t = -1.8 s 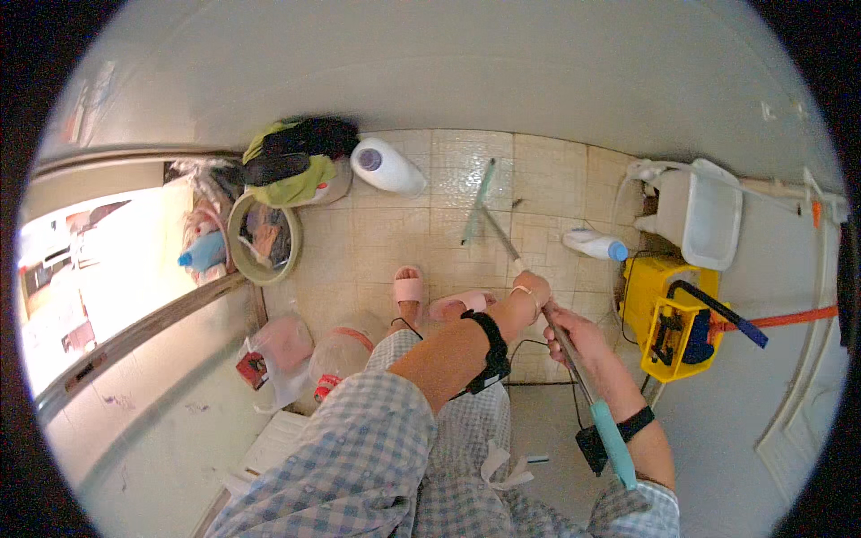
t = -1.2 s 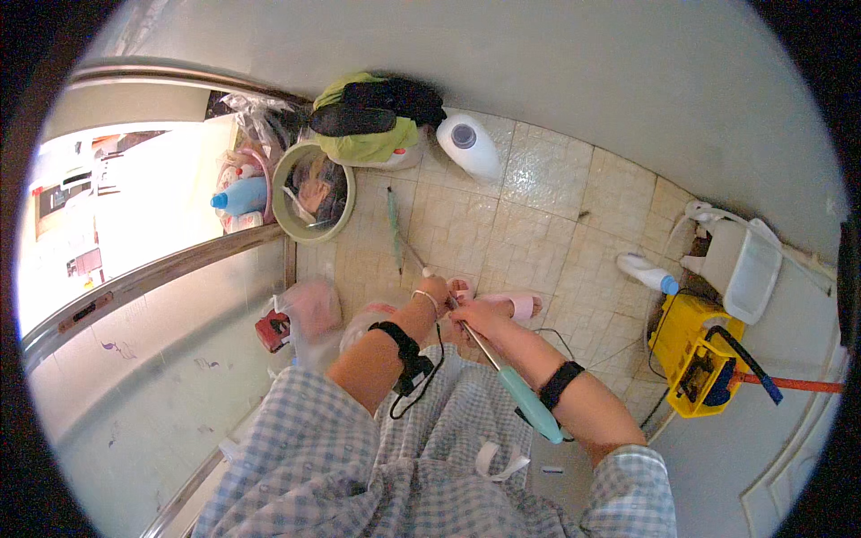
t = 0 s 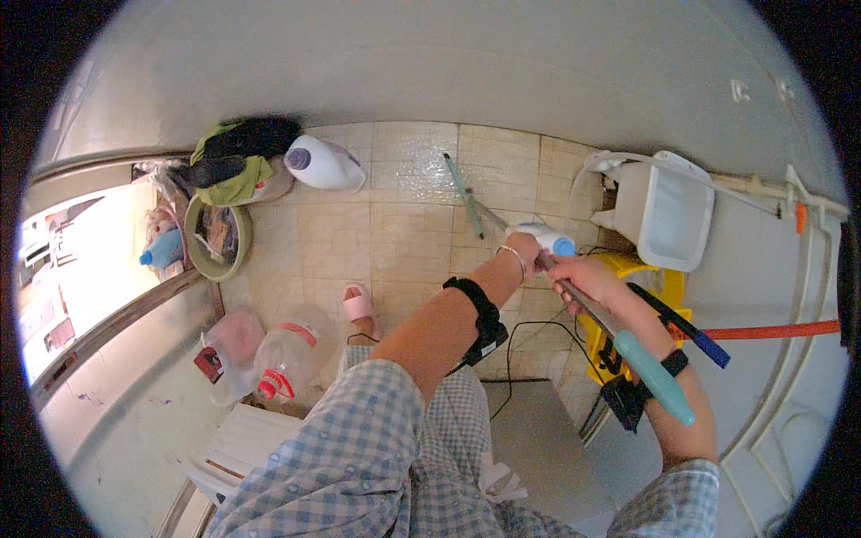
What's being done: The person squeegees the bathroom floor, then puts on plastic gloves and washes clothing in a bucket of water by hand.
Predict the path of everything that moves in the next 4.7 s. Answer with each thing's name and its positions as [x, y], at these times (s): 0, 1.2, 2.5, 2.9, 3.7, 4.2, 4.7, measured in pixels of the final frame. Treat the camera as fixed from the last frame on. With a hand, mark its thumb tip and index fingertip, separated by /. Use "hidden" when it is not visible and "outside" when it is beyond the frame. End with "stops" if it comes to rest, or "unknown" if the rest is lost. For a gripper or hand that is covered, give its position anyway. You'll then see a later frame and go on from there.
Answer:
floor squeegee with teal grip: [530, 250] [557, 114] [223, 275] stops
left hand: [541, 240]/[545, 247] [543, 142]/[557, 148] [301, 264]/[305, 262] [267, 288]/[271, 286] [302, 332]/[304, 327] [287, 344]/[288, 341] [257, 279]/[256, 273]
right hand: [551, 274]/[545, 272] [582, 108]/[597, 121] [399, 223]/[403, 223] [300, 245]/[308, 244] [270, 253]/[276, 247] [251, 242]/[248, 240] [259, 245]/[261, 242]

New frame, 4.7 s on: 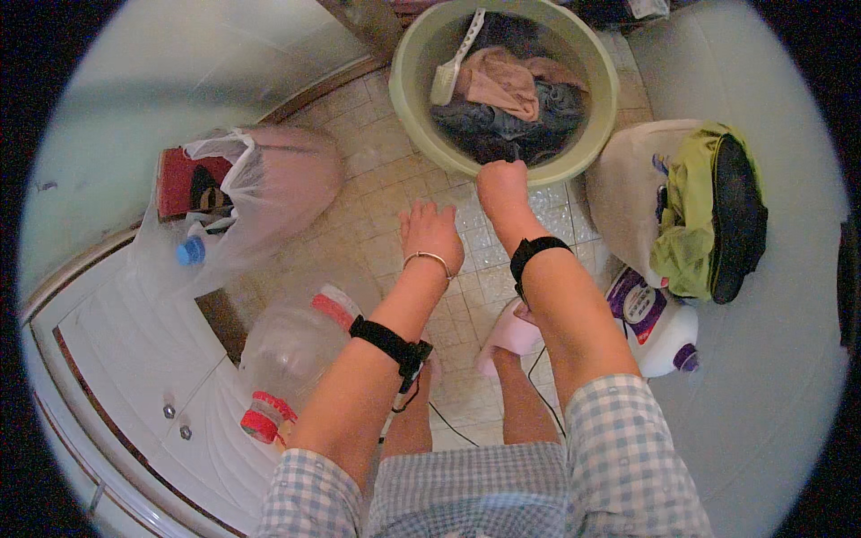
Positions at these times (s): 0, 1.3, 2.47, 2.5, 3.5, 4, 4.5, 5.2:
green plastic wash basin: [503, 89] [480, 257] [476, 271] stops
cream long-handled scrub brush: [456, 61] [456, 61] [456, 61] [456, 61] [456, 61] [433, 233] [472, 281] [482, 333]
beige garment: [503, 82] [481, 259] [475, 287] [477, 290] [480, 267] [483, 255] stops
left hand: [446, 233]/[449, 212] [446, 286]/[448, 278] [499, 337]/[480, 336] [502, 344]/[483, 340] [491, 293]/[488, 293] [443, 268]/[444, 255] [456, 293]/[450, 288] [437, 362]/[436, 354]
right hand: [490, 180]/[494, 179] [471, 348]/[473, 346] [506, 292]/[492, 285] [506, 290]/[484, 281] [494, 294]/[484, 290] [484, 296]/[489, 270] [480, 287]/[490, 276] [507, 361]/[507, 349]

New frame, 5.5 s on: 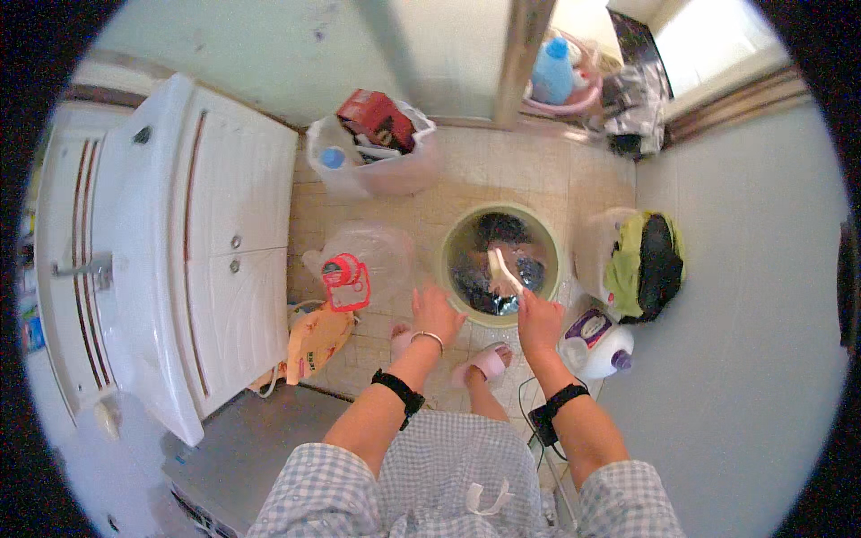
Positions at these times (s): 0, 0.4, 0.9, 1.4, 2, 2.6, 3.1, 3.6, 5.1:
cream long-handled scrub brush: [507, 276] [463, 275] [174, 280] [140, 342] [156, 405] [140, 477] [93, 498] hidden hidden
left hand: [462, 321]/[450, 298] [398, 335]/[389, 328] [316, 353]/[312, 346] [293, 380]/[292, 376] [276, 409]/[278, 407] [150, 470]/[154, 470] [102, 490]/[110, 487] unknown
right hand: [526, 301]/[528, 298] [500, 291]/[503, 284] [210, 274]/[216, 274] [145, 330]/[155, 329] [158, 390]/[164, 386] [121, 476]/[121, 466] unknown

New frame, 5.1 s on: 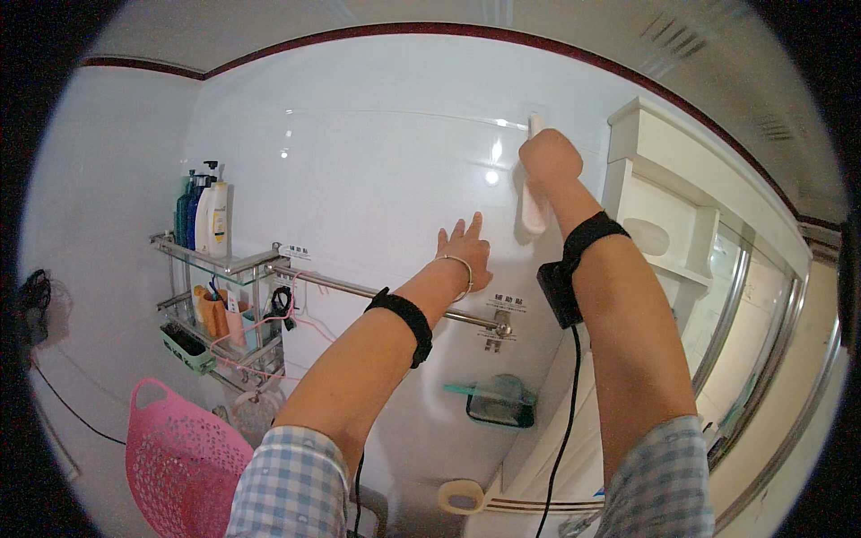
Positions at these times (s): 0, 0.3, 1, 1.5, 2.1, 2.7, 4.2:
cream long-handled scrub brush: [534, 182] [548, 199] [543, 185] [532, 188] [523, 196] [523, 196] hidden
left hand: [487, 277]/[480, 260] [485, 279]/[477, 258] [492, 285]/[477, 261] [493, 285]/[481, 261] [486, 335]/[487, 309] [413, 502]/[401, 490] outside
right hand: [534, 147]/[541, 150] [541, 165]/[549, 168] [537, 154]/[549, 162] [533, 168]/[542, 174] [499, 305]/[508, 268] [428, 475]/[442, 441] outside

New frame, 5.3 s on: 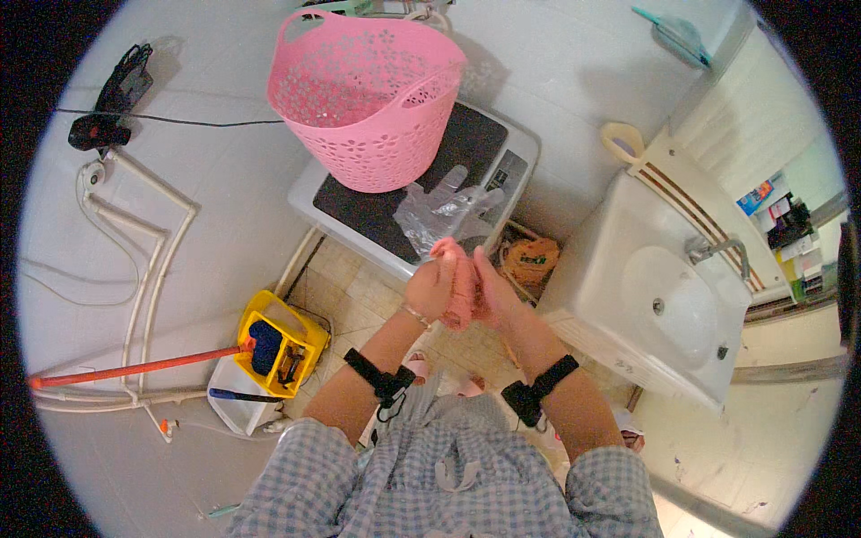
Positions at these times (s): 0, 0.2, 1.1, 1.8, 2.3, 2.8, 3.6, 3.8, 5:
salmon pink cloth: [457, 284] [446, 262] [436, 288] [499, 240] [490, 244] [451, 198] [441, 192] stops
clear plastic glove: [447, 213] [447, 213] [447, 213] [447, 213] [435, 230] [400, 263] [461, 273] [497, 317] [581, 425]
left hand: [454, 256]/[452, 275] [462, 261]/[450, 265] [445, 260]/[449, 249] [431, 271]/[445, 245] [417, 266]/[419, 258] [363, 273]/[364, 273] [460, 322]/[459, 314] [484, 362]/[491, 348] [565, 435]/[566, 429]
right hand: [472, 252]/[455, 256] [458, 241]/[435, 243] [448, 257]/[427, 271] [516, 227]/[499, 218] [512, 222]/[504, 224] [463, 178]/[454, 180] [474, 322]/[469, 328] [507, 353]/[500, 355] [547, 447]/[547, 446]

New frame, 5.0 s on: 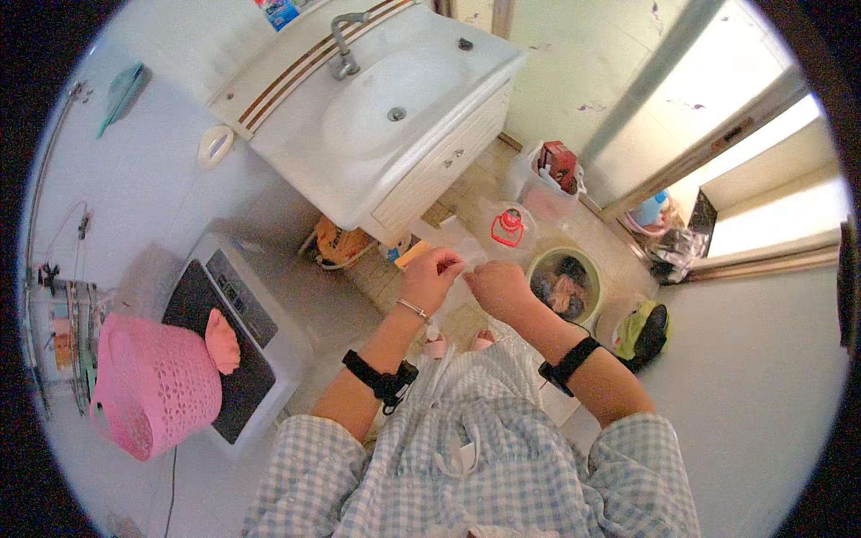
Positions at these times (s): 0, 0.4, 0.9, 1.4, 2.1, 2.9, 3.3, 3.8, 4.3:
clear plastic glove: [455, 246] [479, 266] [488, 242] [513, 273] [588, 309] [652, 336] [665, 342] [661, 326] [656, 314]
left hand: [461, 268]/[455, 266] [468, 267]/[467, 263] [474, 289]/[464, 281] [493, 301]/[491, 297] [568, 341]/[563, 338] [635, 362]/[632, 359] [633, 362]/[627, 355] [630, 340]/[627, 338] [648, 316]/[645, 311]
right hand: [477, 288]/[478, 287] [459, 306]/[461, 302] [509, 247]/[491, 253] [519, 262]/[513, 257] [603, 313]/[574, 303] [665, 330]/[649, 314] [676, 351]/[665, 326] [672, 346]/[658, 326] [653, 321]/[645, 316]

